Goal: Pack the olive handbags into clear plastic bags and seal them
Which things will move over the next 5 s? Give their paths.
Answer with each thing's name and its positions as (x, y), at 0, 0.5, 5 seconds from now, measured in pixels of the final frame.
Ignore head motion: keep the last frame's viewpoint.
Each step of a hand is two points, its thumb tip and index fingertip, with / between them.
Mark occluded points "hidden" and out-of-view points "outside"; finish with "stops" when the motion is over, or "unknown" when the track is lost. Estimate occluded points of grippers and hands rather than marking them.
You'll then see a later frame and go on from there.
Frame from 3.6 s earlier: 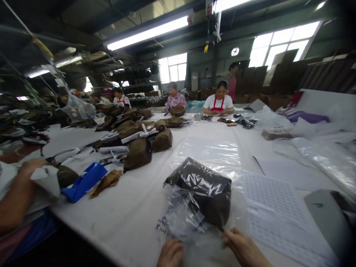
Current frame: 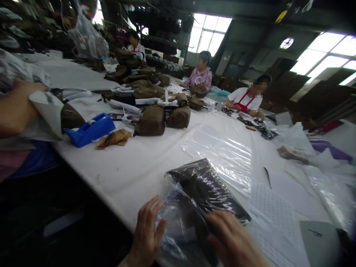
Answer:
olive handbag in clear plastic wrap: (203, 208) (238, 195) hidden
left hand: (165, 217)/(163, 200) (186, 191)/(197, 194) (183, 197)/(174, 180)
right hand: (210, 228)/(204, 214) (267, 204)/(265, 200) (260, 257)/(256, 233)

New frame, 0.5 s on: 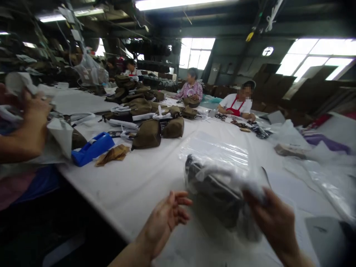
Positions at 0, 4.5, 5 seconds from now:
olive handbag with hang tag and white-wrapped handles: hidden (207, 253) (209, 238)
left hand: (172, 193)/(184, 196) (170, 198)/(164, 185) unknown
right hand: (243, 196)/(245, 194) (250, 253)/(250, 232) unknown

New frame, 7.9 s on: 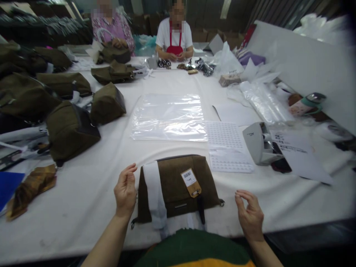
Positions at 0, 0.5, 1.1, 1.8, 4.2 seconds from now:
clear plastic bag: (170, 117) (170, 117) (170, 124) (168, 129) (177, 177)
left hand: (131, 174)/(136, 170) (152, 126)/(153, 122) (156, 134)/(155, 127) (140, 148)/(142, 151) (131, 212)/(139, 199)
right hand: (239, 198)/(238, 197) (182, 130)/(179, 119) (173, 123)/(171, 125) (195, 148)/(193, 151) unknown

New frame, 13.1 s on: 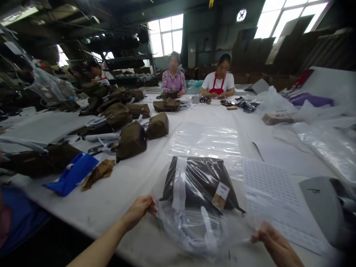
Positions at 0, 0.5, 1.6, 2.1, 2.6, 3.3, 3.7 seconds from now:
olive handbag with hang tag and white-wrapped handles: (199, 185) (200, 186) (200, 186) (200, 186) (200, 186) (200, 186) (200, 196)
small white sticker: hidden hidden hidden (270, 201) (271, 204) (242, 179) (171, 167)
left hand: (157, 197)/(157, 207) (170, 211)/(182, 213) (259, 194)/(256, 195) (269, 200)/(265, 198) unknown
right hand: (259, 229)/(256, 237) (300, 263)/(281, 252) (276, 206)/(273, 204) (272, 205)/(270, 206) (277, 209)/(272, 209) (244, 181)/(243, 186) (171, 167)/(175, 170)

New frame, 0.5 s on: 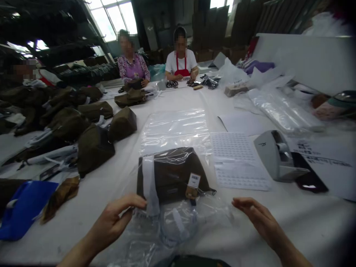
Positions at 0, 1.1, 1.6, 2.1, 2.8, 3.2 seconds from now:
clear plastic bag: (172, 197) (172, 197) (172, 197) (172, 197) (172, 197) (169, 189)
small white sticker: hidden hidden (229, 166) (229, 169) (198, 157) (134, 167)
left hand: (132, 214)/(145, 210) (223, 163)/(221, 164) (229, 165)/(227, 164) unknown
right hand: (249, 208)/(238, 204) (233, 168)/(232, 168) (231, 169)/(230, 170) (233, 171)/(230, 173) (198, 159)/(200, 163) (133, 167)/(139, 168)

